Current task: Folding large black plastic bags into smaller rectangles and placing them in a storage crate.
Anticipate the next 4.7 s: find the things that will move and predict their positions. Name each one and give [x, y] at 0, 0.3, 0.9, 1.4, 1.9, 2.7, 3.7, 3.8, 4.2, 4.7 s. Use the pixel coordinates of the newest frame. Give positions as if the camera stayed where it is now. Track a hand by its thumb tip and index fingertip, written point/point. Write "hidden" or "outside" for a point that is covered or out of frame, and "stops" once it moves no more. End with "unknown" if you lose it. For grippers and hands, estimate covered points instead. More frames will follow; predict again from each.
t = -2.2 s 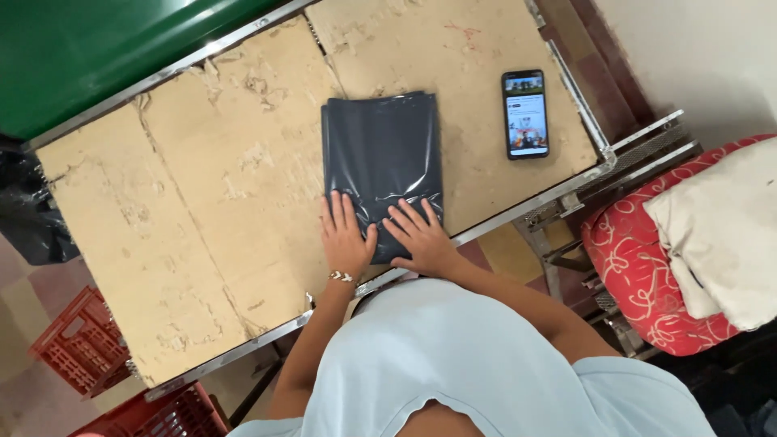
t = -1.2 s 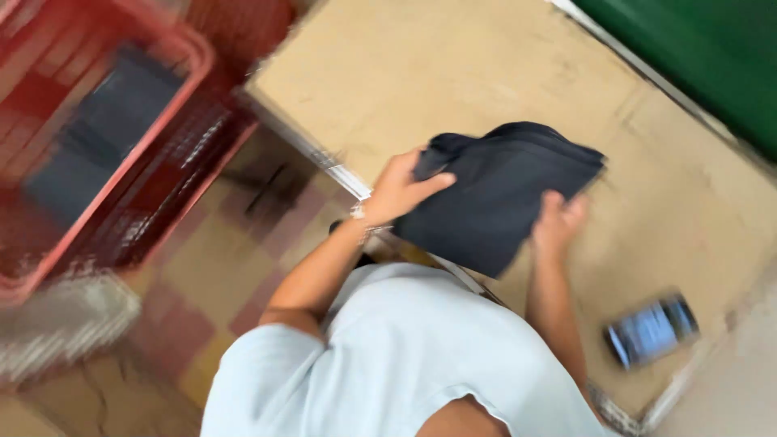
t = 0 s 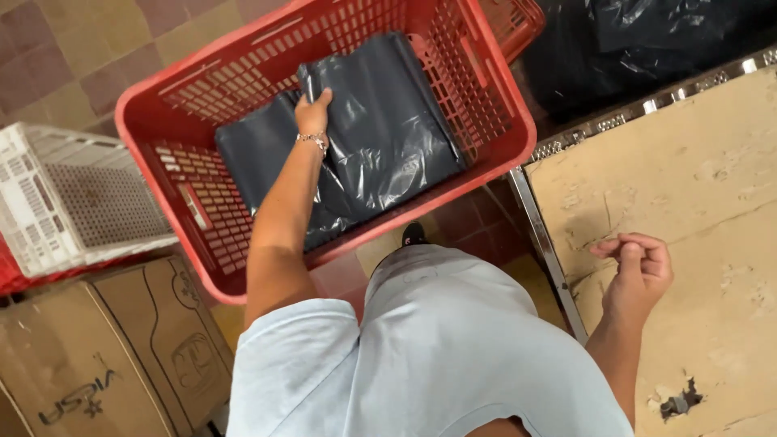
black plastic bag: [382, 127] [381, 117] [402, 112] [389, 117] [376, 105] [407, 119] stops
left hand: [328, 88]/[322, 87] [330, 78]/[326, 77] [350, 77]/[349, 73] [362, 83]/[331, 47] [463, 156]/[448, 129] [487, 73]/[490, 59] [695, 334]/[692, 331] [690, 334]/[686, 330] [691, 331]/[688, 330] [694, 342]/[692, 341]
right hand: [631, 242]/[622, 242] [621, 236]/[614, 235] [607, 217]/[600, 216] [601, 212]/[595, 212] [594, 234]/[588, 230] [659, 325]/[651, 323] outside outside outside outside

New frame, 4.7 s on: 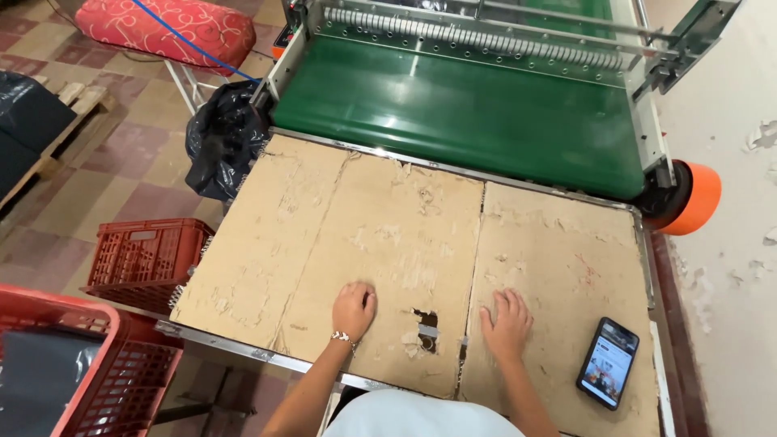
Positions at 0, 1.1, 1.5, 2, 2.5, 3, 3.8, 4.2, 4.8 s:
black plastic bag: [457, 33] [457, 33] [417, 87] [337, 189] [268, 339] outside outside [278, 397] [302, 390]
left hand: [371, 295]/[372, 295] [405, 156]/[406, 163] [377, 155]/[383, 159] [334, 232]/[324, 227] [292, 406]/outside [278, 414]/[286, 425] [168, 350]/[193, 342] [226, 334]/[222, 331] [217, 340]/[205, 345]
right hand: [483, 310]/[494, 295] [484, 310]/[496, 294] [485, 311]/[497, 293] [508, 268]/[484, 259] [385, 387]/[391, 362] [322, 355]/[322, 350] [304, 422]/[306, 424] [476, 361]/[500, 362] [486, 354]/[493, 355]

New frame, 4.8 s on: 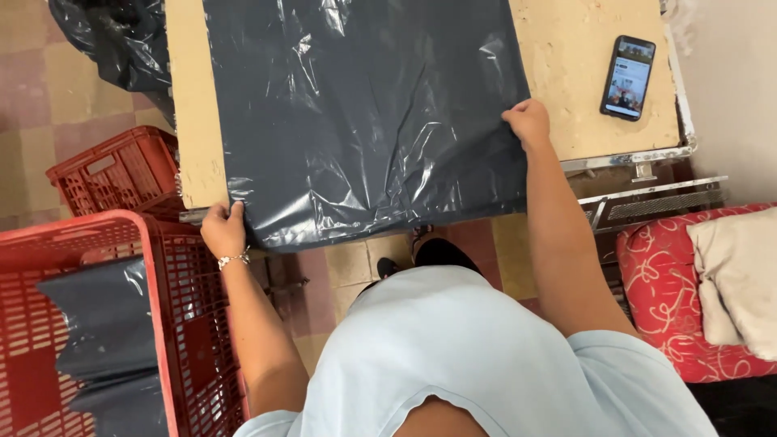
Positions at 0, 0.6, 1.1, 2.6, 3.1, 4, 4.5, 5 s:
black plastic bag: [370, 109] [370, 75] [372, 98] [376, 3] [382, 14] [379, 30] [377, 18] [378, 30]
left hand: [240, 204]/[232, 213] [255, 163]/[235, 172] [134, 237]/[135, 226] [230, 174]/[228, 168] [381, 136]/[365, 99] outside outside outside/[266, 7]
right hand: [501, 114]/[508, 113] [497, 124]/[520, 118] [632, 164]/[629, 135] [545, 115]/[552, 88] [420, 132]/[418, 97] outside outside outside

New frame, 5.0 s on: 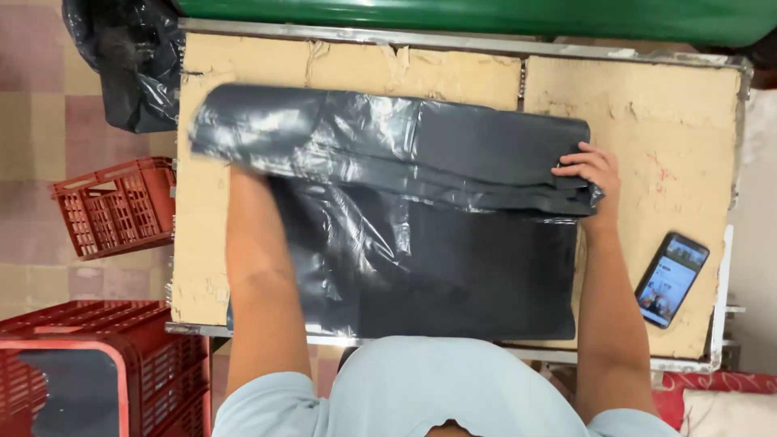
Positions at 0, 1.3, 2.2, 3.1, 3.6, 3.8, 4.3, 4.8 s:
black plastic bag: [407, 212] [414, 227] [415, 244] [411, 246] [412, 240] [416, 243] [432, 281] [491, 261]
left hand: [244, 105]/[294, 110] [278, 117]/[277, 109] [265, 285]/[268, 277] [366, 222]/[359, 190] [301, 226]/[260, 188] [318, 302]/[317, 261] [399, 259]/[403, 268] [403, 248]/[392, 243]
right hand: [565, 168]/[556, 170] [548, 134]/[540, 127] [542, 306]/[536, 315] [430, 234]/[464, 203] [535, 220]/[579, 204] [427, 275]/[443, 242] [376, 337]/[375, 321] [460, 330]/[465, 311]

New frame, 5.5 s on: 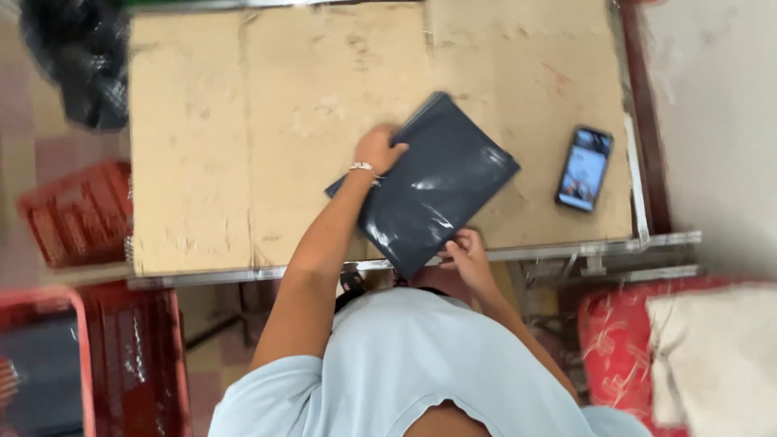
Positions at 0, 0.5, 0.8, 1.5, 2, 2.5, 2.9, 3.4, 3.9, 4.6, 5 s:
black plastic bag: [431, 182] [287, 154] [4, 361] [93, 358] [90, 374] [96, 373] [93, 369] [71, 381] [41, 373] stops
left hand: [408, 144]/[399, 127] [182, 275]/[163, 256] outside [51, 425]/outside [62, 342]/[29, 340] [70, 341]/[31, 339] [58, 343]/[28, 338] [19, 368]/[3, 355] [199, 325]/[204, 313] [366, 226]/[372, 216] [322, 67]/[324, 72]
right hand: [450, 242]/[457, 232] [311, 212]/[313, 185] [18, 334]/[2, 316] [103, 327]/[88, 305] [107, 406]/[139, 359] [113, 415]/[140, 370] [112, 406]/[135, 370] [35, 435]/[49, 433] [266, 303]/[268, 310] [437, 176]/[453, 159] [434, 175]/[450, 161]

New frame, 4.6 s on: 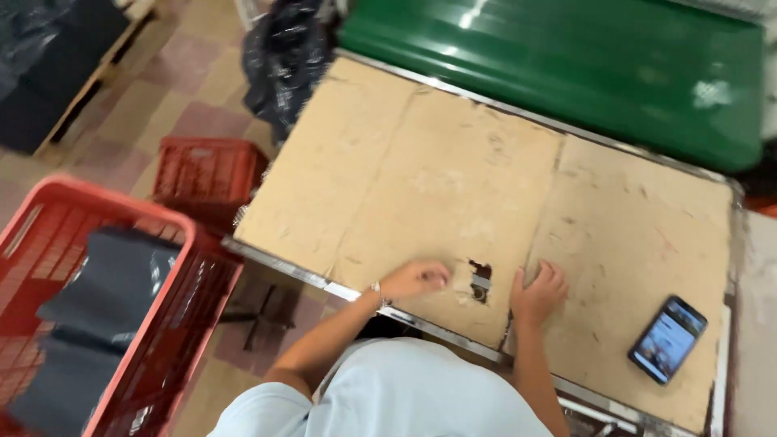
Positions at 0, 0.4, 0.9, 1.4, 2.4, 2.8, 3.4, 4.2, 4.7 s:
black plastic bag: outside outside outside [475, 77] [480, 318] [519, 362] [482, 142] [456, 127] [462, 137]
left hand: [446, 282]/[453, 277] [458, 143]/[456, 147] [451, 67]/[458, 82] [418, 112]/[419, 127] [269, 346]/[263, 349] [178, 397]/[159, 407] [340, 173]/[313, 176] [326, 177]/[320, 172] [308, 202]/[306, 197]
right hand: [521, 269]/[542, 262] [518, 268]/[538, 262] [521, 260]/[540, 257] [528, 268]/[547, 266] [531, 363]/[532, 363] outside [582, 241]/[585, 252] [578, 261]/[586, 264] [588, 287]/[596, 292]

